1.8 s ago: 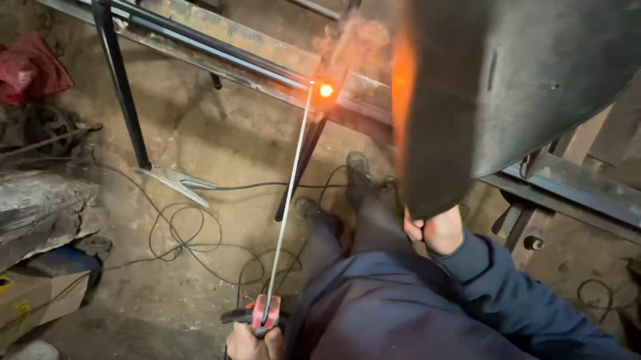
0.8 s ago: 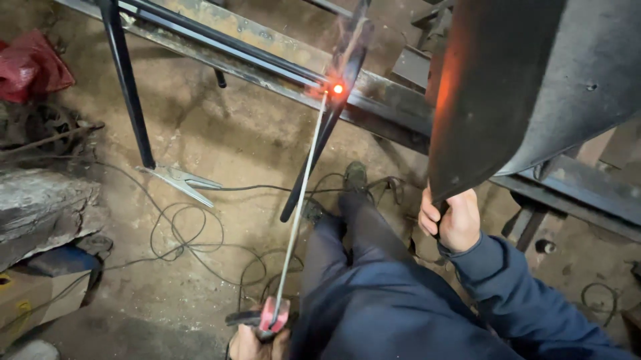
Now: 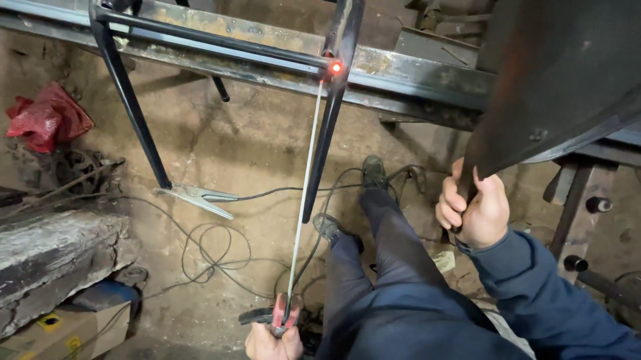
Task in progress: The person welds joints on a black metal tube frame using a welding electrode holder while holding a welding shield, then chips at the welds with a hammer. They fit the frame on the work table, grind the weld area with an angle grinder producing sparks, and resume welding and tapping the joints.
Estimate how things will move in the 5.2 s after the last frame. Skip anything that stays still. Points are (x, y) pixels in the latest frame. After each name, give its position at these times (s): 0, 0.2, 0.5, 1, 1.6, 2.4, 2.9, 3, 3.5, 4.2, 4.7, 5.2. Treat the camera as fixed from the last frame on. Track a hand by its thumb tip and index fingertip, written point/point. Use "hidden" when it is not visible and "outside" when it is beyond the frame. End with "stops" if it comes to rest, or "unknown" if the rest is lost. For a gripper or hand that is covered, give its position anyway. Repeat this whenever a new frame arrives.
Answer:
dark handheld welding shield: (566, 70) (561, 76) (557, 80) (516, 98) (401, 129) (546, 103) (538, 109) (531, 108) (415, 123) (543, 93) (535, 99) (444, 107)
red and black electrode holder with rod: (284, 316) (285, 314) (286, 309) (293, 297) (288, 307) (286, 306) (290, 300) (291, 300) (294, 294) (285, 303) (289, 300) (295, 291)
left hand: (289, 326)/(274, 301) (292, 323)/(276, 299) (294, 318)/(276, 294) (303, 306)/(286, 287) (302, 301)/(290, 300) (294, 313)/(277, 292) (299, 307)/(284, 287) (299, 307)/(284, 285) (302, 300)/(284, 283) (290, 305)/(282, 290) (296, 307)/(283, 285) (298, 294)/(287, 276)
right hand: (485, 166)/(456, 174) (487, 168)/(459, 178) (482, 175)/(455, 178) (455, 207)/(444, 188) (423, 219)/(411, 205) (473, 181)/(448, 192) (453, 198)/(446, 218) (453, 201)/(439, 210) (423, 216)/(416, 209) (468, 180)/(447, 193) (466, 186)/(439, 195) (433, 214)/(425, 216)

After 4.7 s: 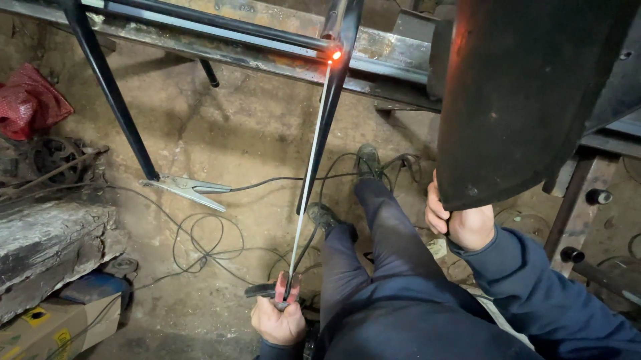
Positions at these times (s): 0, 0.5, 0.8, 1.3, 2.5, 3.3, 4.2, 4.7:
dark handheld welding shield: (531, 85) (439, 95) (415, 109) (439, 93) (412, 109) (582, 44) outside outside
red and black electrode holder with rod: (285, 293) (291, 284) (292, 283) (283, 294) (292, 280) (225, 284) (233, 259) (462, 30)
left hand: (293, 300)/(279, 278) (295, 287)/(283, 270) (296, 288)/(285, 271) (280, 291)/(283, 284) (297, 287)/(283, 266) (266, 277)/(268, 280) (269, 254)/(269, 257) (457, 81)/(442, 51)
right hand: (462, 174)/(434, 185) (429, 203)/(420, 206) (419, 204)/(415, 217) (425, 198)/(417, 205) (419, 203)/(415, 213) (490, 135)/(479, 138) (459, 107)/(455, 116) (568, 176)/(569, 184)

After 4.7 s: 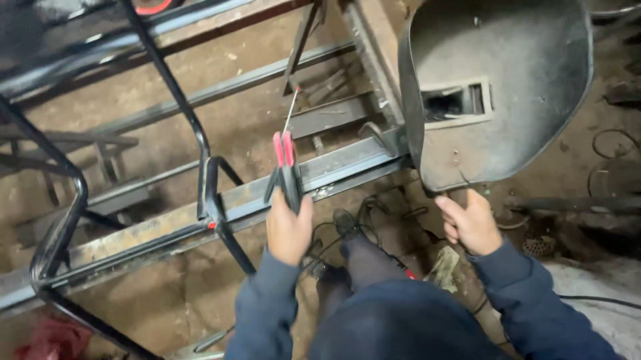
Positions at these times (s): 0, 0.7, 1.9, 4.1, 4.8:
dark handheld welding shield: (493, 95) (487, 83) hidden hidden outside
red and black electrode holder with rod: (286, 165) (336, 138) hidden hidden (266, 243)
chipping hammer with spring handle: hidden hidden hidden outside (247, 347)
left hand: (307, 197)/(285, 183) (343, 141)/(334, 149) outside unknown
right hand: (440, 199)/(447, 203) (475, 163)/(473, 165) outside/(323, 350) outside outside

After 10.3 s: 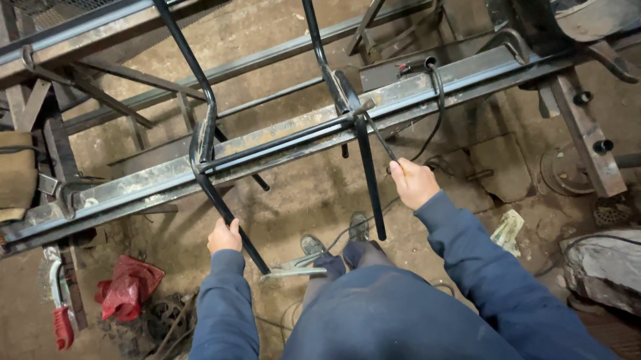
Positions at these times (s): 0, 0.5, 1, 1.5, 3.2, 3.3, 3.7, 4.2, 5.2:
chipping hammer with spring handle: (381, 137) (383, 134) (374, 129) (333, 176) (33, 258) stops
wire brush with red handle: (57, 298) (57, 298) (57, 298) (57, 298) hidden (129, 338) (327, 263) (462, 145) (421, 85)
left hand: (237, 220)/(227, 223) (238, 219)/(228, 222) (235, 224)/(226, 226) (326, 264)/(294, 231) unknown
right hand: (393, 164)/(398, 172) (394, 163)/(399, 173) (387, 159)/(394, 166) (314, 225)/(306, 223) (277, 334)/(288, 319) (277, 334)/(289, 319) (313, 295)/(311, 273) (444, 191)/(453, 182) (423, 147)/(435, 145)

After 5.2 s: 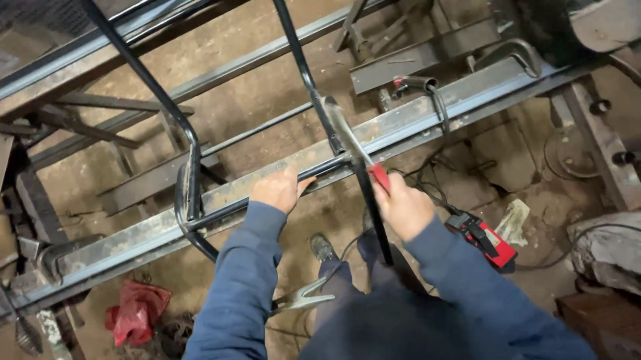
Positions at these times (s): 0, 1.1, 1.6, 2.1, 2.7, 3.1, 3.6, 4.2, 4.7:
wire brush with red handle: (363, 155) (397, 250) (407, 224) (395, 191) (378, 181) (406, 199) (204, 341) (145, 331) (140, 357)
left hand: (313, 180)/(288, 183) (315, 181)/(292, 181) (315, 181)/(292, 181) (319, 180)/(291, 184) (322, 178)/(296, 182) (324, 210)/(295, 197) (229, 343)/(227, 346) (168, 343)/(155, 349) outside
right hand: (382, 196)/(395, 193) (414, 283)/(417, 268) (419, 262)/(422, 244) (404, 225)/(407, 207) (391, 217)/(397, 205) (411, 233)/(412, 214) (339, 339)/(308, 319) (347, 345)/(323, 323) (351, 325)/(325, 310)

